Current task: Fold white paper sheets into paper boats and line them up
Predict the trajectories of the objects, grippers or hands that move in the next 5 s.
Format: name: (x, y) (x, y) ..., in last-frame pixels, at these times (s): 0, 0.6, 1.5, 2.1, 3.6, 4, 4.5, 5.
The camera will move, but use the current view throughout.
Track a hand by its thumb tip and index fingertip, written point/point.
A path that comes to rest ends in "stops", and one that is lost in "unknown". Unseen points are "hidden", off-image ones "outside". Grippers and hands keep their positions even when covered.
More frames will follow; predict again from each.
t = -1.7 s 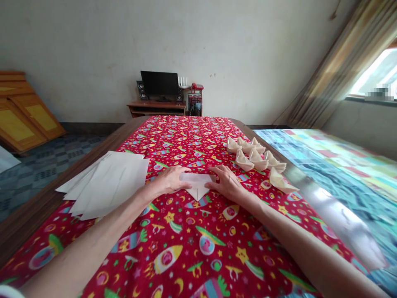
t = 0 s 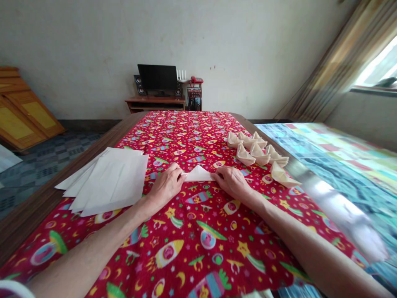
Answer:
white folded paper: (198, 175) (200, 174) (199, 174) (197, 175) (190, 166) (195, 175) (195, 181) (196, 183)
left hand: (185, 174)/(182, 180) (193, 185)/(206, 181) (183, 192)/(200, 180) (176, 185)/(188, 173) (196, 171)/(192, 156) (188, 171)/(189, 154) (186, 176)/(194, 172) (187, 182)/(197, 177)
right hand: (214, 174)/(217, 179) (213, 174)/(217, 177) (212, 192)/(204, 183) (209, 183)/(210, 185) (201, 172)/(201, 175) (205, 171)/(205, 170) (206, 177)/(204, 179) (204, 181)/(201, 181)

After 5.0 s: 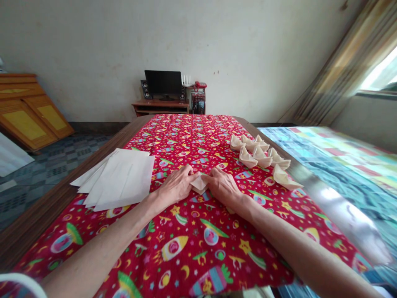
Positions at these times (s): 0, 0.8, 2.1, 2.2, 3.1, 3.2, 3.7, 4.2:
left hand: (191, 182)/(200, 178) (194, 187)/(200, 186) (193, 187)/(196, 187) (191, 185)/(193, 186) (190, 181)/(186, 185) (192, 180)/(190, 180) (184, 192)/(203, 181) (178, 193)/(199, 185)
right hand: (207, 182)/(205, 182) (208, 183)/(206, 183) (205, 186)/(203, 188) (206, 184)/(205, 186) (205, 179)/(211, 181) (205, 179)/(211, 181) (206, 180)/(207, 180) (209, 191)/(202, 186)

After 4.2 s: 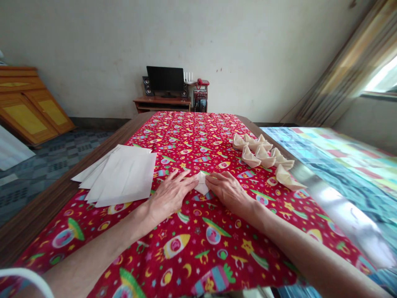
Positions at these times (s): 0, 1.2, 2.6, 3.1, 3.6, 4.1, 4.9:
left hand: (179, 191)/(201, 184) (195, 177)/(190, 184) (196, 188)/(202, 186) (195, 187)/(195, 189) (198, 199)/(197, 191) (195, 189)/(195, 192) (190, 182)/(185, 187)
right hand: (210, 190)/(204, 185) (205, 184)/(203, 180) (208, 186)/(206, 187) (210, 195)/(197, 197) (205, 200)/(198, 192) (205, 189)/(201, 191) (202, 178)/(203, 181)

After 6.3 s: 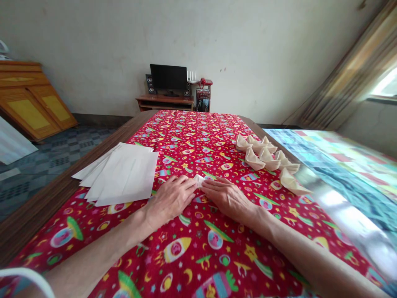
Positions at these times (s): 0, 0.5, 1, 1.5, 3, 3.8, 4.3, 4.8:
white folded paper: (198, 180) (199, 182) (195, 181) (193, 176) (202, 187) stops
left hand: (195, 194)/(199, 188) (189, 187)/(190, 186) (192, 185)/(193, 181) (193, 180)/(194, 172) (196, 188)/(199, 184) (193, 189)/(193, 191) (194, 186)/(192, 192) (196, 186)/(191, 190)
right hand: (208, 198)/(199, 193) (212, 190)/(208, 191) (202, 184)/(202, 183) (200, 179)/(201, 181) (210, 187)/(207, 185) (207, 188)/(208, 190) (209, 186)/(213, 192) (207, 186)/(210, 189)

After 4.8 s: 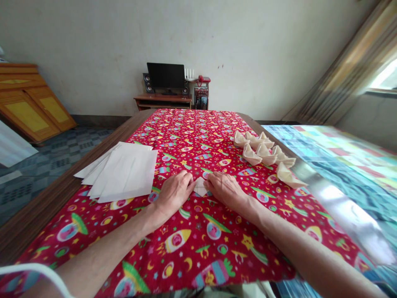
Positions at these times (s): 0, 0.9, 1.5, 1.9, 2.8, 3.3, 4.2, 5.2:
white folded paper: (200, 186) (201, 187) (199, 175) (202, 180) stops
left hand: (195, 182)/(190, 186) (192, 184)/(188, 184) (193, 176)/(190, 180) (199, 178)/(196, 181) (192, 182)/(191, 186) (190, 182)/(190, 187) (192, 182)/(188, 184) (198, 177)/(195, 179)
right hand: (206, 182)/(209, 185) (206, 186)/(209, 186) (199, 183)/(204, 190) (207, 178)/(206, 178) (205, 180)/(206, 183) (203, 178)/(207, 180) stops

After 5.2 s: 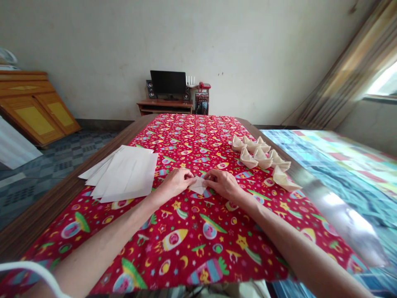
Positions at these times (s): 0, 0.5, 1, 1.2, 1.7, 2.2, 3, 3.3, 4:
white folded paper: (199, 185) (198, 184) (199, 181) (199, 182) (199, 172) (199, 170) (205, 177) (204, 177) (200, 178)
left hand: (196, 179)/(194, 181) (196, 177)/(197, 179) (197, 176)/(197, 178) (197, 176)/(198, 178) (192, 167)/(192, 169) (182, 165)/(181, 167) (190, 186)/(207, 180) (188, 189)/(206, 179) (178, 192)/(197, 181)
right hand: (205, 181)/(205, 179) (203, 178)/(203, 182) (204, 176)/(202, 178) (203, 176)/(203, 179) (210, 168)/(211, 171) (217, 166)/(218, 171) (216, 174)/(217, 175) (216, 172)/(214, 169) (217, 186)/(203, 179)

